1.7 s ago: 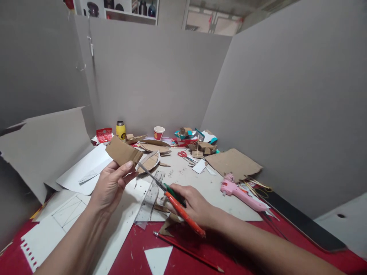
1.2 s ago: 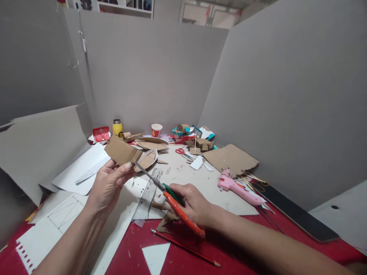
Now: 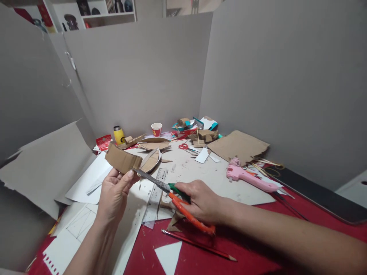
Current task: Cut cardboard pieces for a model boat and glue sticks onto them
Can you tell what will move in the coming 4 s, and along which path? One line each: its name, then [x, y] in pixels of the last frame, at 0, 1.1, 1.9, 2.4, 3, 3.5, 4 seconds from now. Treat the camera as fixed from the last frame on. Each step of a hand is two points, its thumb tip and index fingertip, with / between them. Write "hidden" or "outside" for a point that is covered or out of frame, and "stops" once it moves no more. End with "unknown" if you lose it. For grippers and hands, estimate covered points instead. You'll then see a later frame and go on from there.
creased cardboard strip: [123, 160] [129, 161] [132, 161] [132, 160] [127, 159] stops
left hand: [134, 171]/[130, 160] [139, 172]/[135, 166] [142, 172]/[138, 164] [141, 171]/[136, 165] [135, 171]/[130, 165] [136, 173]/[132, 165] [138, 176]/[136, 166]
right hand: [171, 202]/[180, 203] [170, 201]/[178, 199] [170, 202]/[177, 197] [171, 199]/[176, 194] [176, 203]/[184, 204] [176, 206]/[186, 207] [179, 209]/[191, 214]

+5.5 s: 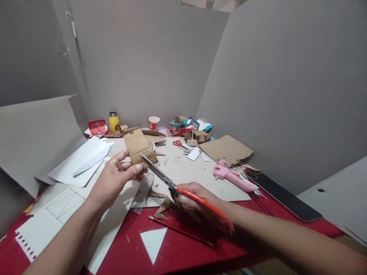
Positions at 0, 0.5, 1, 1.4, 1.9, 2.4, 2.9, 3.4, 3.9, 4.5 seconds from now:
creased cardboard strip: [139, 147] [143, 146] [144, 148] [142, 146] [100, 131] [120, 136] [124, 142] [120, 162] [136, 145] [131, 144]
large scissors with green and orange handles: [174, 188] [173, 190] [175, 192] [175, 194] [171, 177] [190, 174] stops
left hand: [144, 165]/[142, 152] [142, 166]/[145, 151] [141, 167]/[148, 153] [138, 165]/[142, 152] [114, 148]/[109, 140] [136, 157]/[129, 143] [138, 158]/[136, 152] [149, 168]/[142, 158] [152, 154]/[145, 144] [157, 163]/[149, 152]
right hand: [178, 198]/[184, 207] [182, 197]/[177, 215] [180, 202]/[184, 217] [184, 200]/[180, 221] [179, 181]/[180, 174] [137, 155]/[138, 158] [145, 159]/[146, 170] [150, 161]/[153, 172] [161, 160]/[157, 160] [155, 163]/[153, 160]

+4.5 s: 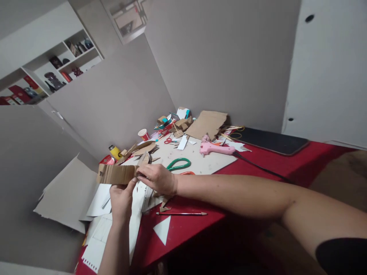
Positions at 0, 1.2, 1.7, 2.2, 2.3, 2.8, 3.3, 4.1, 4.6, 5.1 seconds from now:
creased cardboard strip: [117, 174] [126, 175] [129, 173] [129, 174] [128, 176] [123, 179] [128, 173] [117, 177] [134, 168] [138, 129]
cardboard boat hull with white sides: [144, 159] [144, 159] [144, 159] [144, 159] [144, 159] [144, 159] [144, 159] [144, 159] [144, 164] [143, 168]
small crumpled cardboard scrap: hidden hidden hidden hidden hidden hidden hidden [147, 162] [189, 219] [189, 219]
left hand: [137, 177]/[134, 171] [140, 180]/[139, 179] [140, 177]/[141, 180] [139, 175]/[138, 175] [138, 175]/[137, 176] [134, 178]/[133, 177] [141, 179]/[145, 177] [120, 181]/[123, 179] [141, 183]/[139, 180] [135, 169]/[134, 170]
right hand: [139, 177]/[137, 176] [143, 182]/[143, 179] [143, 181]/[144, 179] [143, 181]/[145, 181] [142, 182]/[145, 183] [141, 181]/[142, 182] [141, 176]/[143, 176] [142, 164]/[147, 162] [139, 164]/[143, 171] [142, 133]/[141, 132]

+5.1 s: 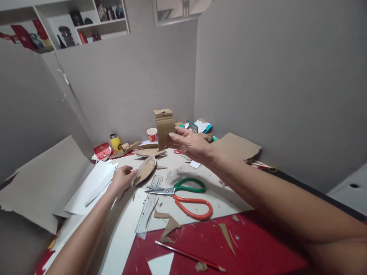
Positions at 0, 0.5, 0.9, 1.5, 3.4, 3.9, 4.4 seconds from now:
creased cardboard strip: [165, 128] [140, 153] [144, 164] [148, 168] [159, 168] [159, 177] hidden
cardboard boat hull with white sides: [144, 171] [149, 177] [147, 182] [151, 186] hidden [154, 187] hidden
left hand: [137, 170]/[134, 170] [140, 174]/[142, 178] [142, 175]/[146, 179] [142, 179]/[148, 175] unknown
right hand: [169, 135]/[166, 133] [146, 158]/[143, 156] [149, 166]/[147, 165] [152, 168]/[147, 154] [152, 168]/[149, 168] [152, 173]/[149, 174] [160, 164]/[154, 165]

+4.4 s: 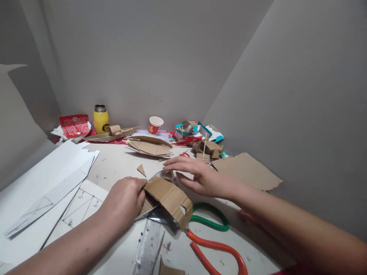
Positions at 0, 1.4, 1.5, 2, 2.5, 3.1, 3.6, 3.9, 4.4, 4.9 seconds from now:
creased cardboard strip: hidden [157, 186] [156, 186] [152, 183] [154, 176] [151, 166] [176, 173] [196, 188] [194, 222] [201, 235]
cardboard boat hull with white sides: hidden [152, 199] [151, 198] [148, 193] [150, 187] [147, 179] [171, 192] [191, 206] [205, 238] [214, 255]
right hand: [177, 178]/[164, 175] [168, 193]/[167, 191] [166, 194]/[166, 191] [164, 194]/[164, 194] [175, 184]/[166, 174] [149, 190]/[149, 168] [175, 193]/[166, 189] [199, 212]/[184, 204] [205, 221]/[191, 220] [211, 230]/[199, 230]

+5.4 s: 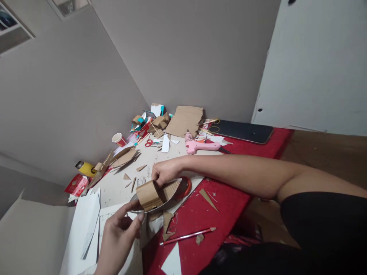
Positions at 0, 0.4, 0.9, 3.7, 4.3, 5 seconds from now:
creased cardboard strip: [150, 196] [152, 202] [153, 204] [111, 188] stops
cardboard boat hull with white sides: [160, 199] [161, 203] [162, 205] [117, 186] stops
red and white paper cup: [119, 140] [119, 140] [119, 140] [119, 140] [119, 141] [129, 142]
left hand: [142, 214]/[139, 204] [143, 222]/[146, 216] [145, 223]/[149, 223] [107, 215]/[110, 211] [122, 143]/[119, 140] [131, 152]/[133, 152]
right hand: [158, 190]/[158, 192] [159, 194]/[158, 197] [160, 200]/[160, 201] [146, 186]/[151, 190] [164, 211]/[172, 203] [172, 214]/[171, 208]

